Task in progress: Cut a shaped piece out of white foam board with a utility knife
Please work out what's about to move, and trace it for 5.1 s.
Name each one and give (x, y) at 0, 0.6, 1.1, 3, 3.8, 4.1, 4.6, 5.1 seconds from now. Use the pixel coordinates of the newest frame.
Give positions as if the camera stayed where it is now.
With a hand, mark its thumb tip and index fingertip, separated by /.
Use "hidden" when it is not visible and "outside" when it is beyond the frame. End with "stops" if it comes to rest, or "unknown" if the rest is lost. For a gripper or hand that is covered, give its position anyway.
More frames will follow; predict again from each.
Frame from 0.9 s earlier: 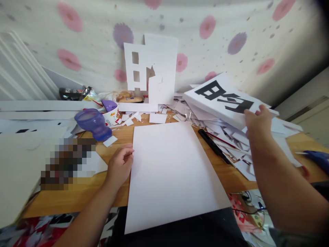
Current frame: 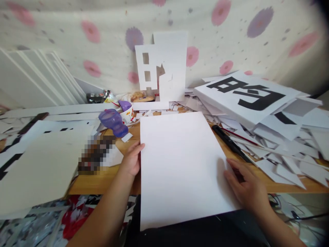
square white foam board: (182, 165) (186, 153) (186, 153) (184, 158) (183, 160) (182, 161) (190, 158) (191, 156)
red pencil: (239, 137) (239, 137) (239, 137) (239, 137) (239, 137) (239, 137) (245, 136) (182, 176)
left hand: (148, 145)/(146, 141) (142, 137)/(148, 138) (146, 140)/(148, 139) (150, 180)/(156, 175) (151, 203)/(157, 189) (147, 193)/(159, 181) (153, 189)/(164, 183) (168, 183)/(169, 164)

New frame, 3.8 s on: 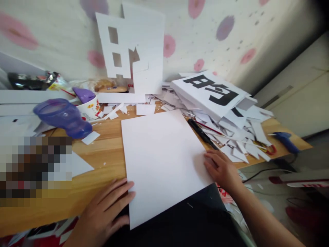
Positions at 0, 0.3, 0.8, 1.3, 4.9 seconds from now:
square white foam board: (162, 158) (161, 159) (169, 155) (171, 157) (171, 157)
red pencil: (210, 129) (210, 129) (212, 128) (162, 177) hidden
left hand: (127, 213)/(134, 196) (121, 203)/(136, 185) (129, 197)/(142, 186) (147, 188)/(147, 166) (103, 63)/(101, 7)
right hand: (206, 161)/(204, 155) (217, 137)/(212, 134) (221, 133)/(221, 134) (180, 177)/(174, 176) unknown

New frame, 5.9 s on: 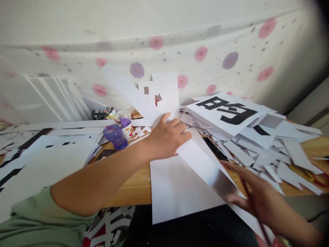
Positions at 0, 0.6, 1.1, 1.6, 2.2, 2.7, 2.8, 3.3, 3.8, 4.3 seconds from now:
red pencil: (254, 209) (249, 220) hidden (277, 170) (248, 141) (241, 143) stops
black utility knife: (216, 150) (216, 150) (216, 150) (216, 150) (216, 150) (225, 149) (225, 148) (233, 129) (178, 123) (184, 119)
long white foam strip: (177, 137) (165, 139) (154, 134) (137, 98) (144, 113) (130, 120) (128, 121) (117, 122) (112, 123) (119, 120)
left hand: (175, 145)/(185, 137) (189, 179)/(200, 150) unknown
right hand: (226, 191)/(225, 164) (219, 193)/(218, 165) (303, 220)/(294, 155) (257, 142)/(252, 138) (231, 146)/(234, 145) (226, 160)/(222, 155) (229, 161)/(224, 156) (216, 118)/(222, 118) (185, 109)/(189, 105) (182, 117)/(186, 113)

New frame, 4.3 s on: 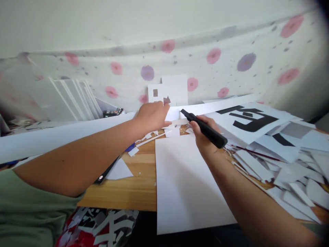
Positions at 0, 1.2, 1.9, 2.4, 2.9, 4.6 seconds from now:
black utility knife: (204, 128) (208, 125) (235, 157) (242, 160) stops
long white foam strip: (129, 122) (133, 128) (134, 126) (129, 136) (116, 115) (103, 230)
short white foam strip: hidden hidden hidden hidden (263, 80) (222, 111)
left hand: (170, 123)/(164, 112) (173, 127)/(166, 117) (169, 126)/(166, 112) (172, 134)/(172, 114) (180, 114)/(179, 87) (163, 232)/(164, 192)
right hand: (193, 122)/(198, 117) (196, 121)/(200, 116) (244, 159)/(240, 158) (196, 127)/(197, 99) (217, 97)/(216, 84) (194, 161)/(185, 139)

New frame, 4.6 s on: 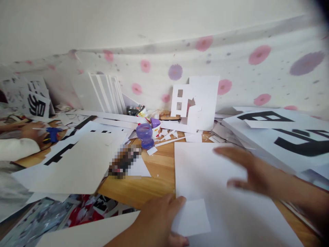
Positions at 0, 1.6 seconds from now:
square white foam board: (221, 189) (210, 180)
left hand: outside/(185, 204) (170, 148)/(168, 144)

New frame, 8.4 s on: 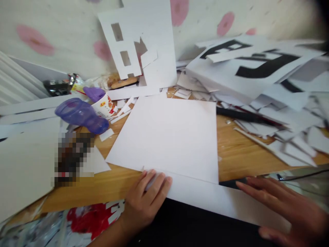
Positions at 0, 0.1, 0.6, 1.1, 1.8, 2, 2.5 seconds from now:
red pencil: (262, 120) (262, 120) (256, 113) (281, 140) (206, 168) (245, 198) (232, 189)
long white foam strip: (216, 199) (219, 197) (245, 208) (224, 204) (210, 197) (212, 196) (216, 200)
right hand: (259, 217)/(244, 184) (261, 207)/(247, 176) (277, 116)/(264, 114) (256, 146)/(257, 144) (185, 156)/(179, 156) (224, 187)/(218, 175) (225, 185)/(202, 165)

